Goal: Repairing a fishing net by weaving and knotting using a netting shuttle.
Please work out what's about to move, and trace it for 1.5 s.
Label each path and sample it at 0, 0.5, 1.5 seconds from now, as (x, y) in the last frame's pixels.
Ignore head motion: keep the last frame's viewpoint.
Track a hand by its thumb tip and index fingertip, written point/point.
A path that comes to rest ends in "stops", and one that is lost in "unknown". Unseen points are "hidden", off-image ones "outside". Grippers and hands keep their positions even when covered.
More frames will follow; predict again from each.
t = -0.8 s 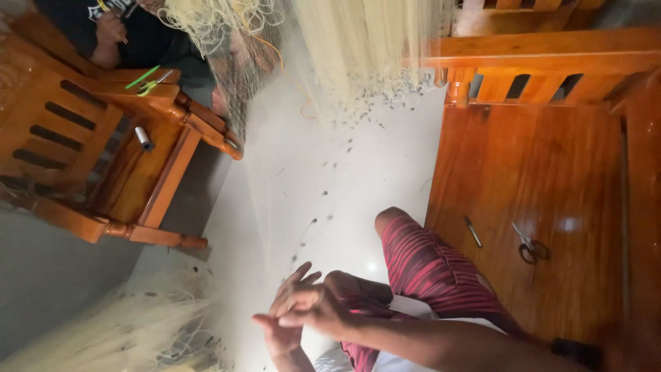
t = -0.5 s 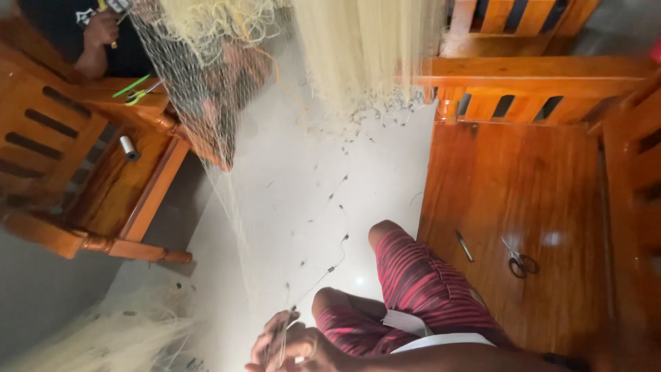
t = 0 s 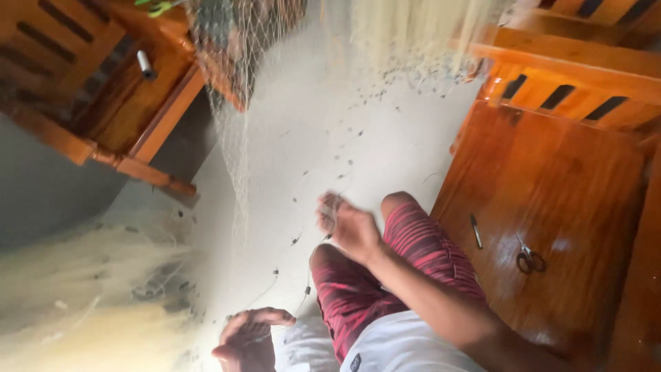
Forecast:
pale nylon fishing net with weighted line: (284, 248) (284, 245) (317, 210)
left hand: (212, 357)/(246, 317) (189, 330)/(208, 302) (239, 248)/(258, 232)
right hand: (340, 206)/(326, 192) (429, 149)/(422, 122) (466, 193)/(474, 194)

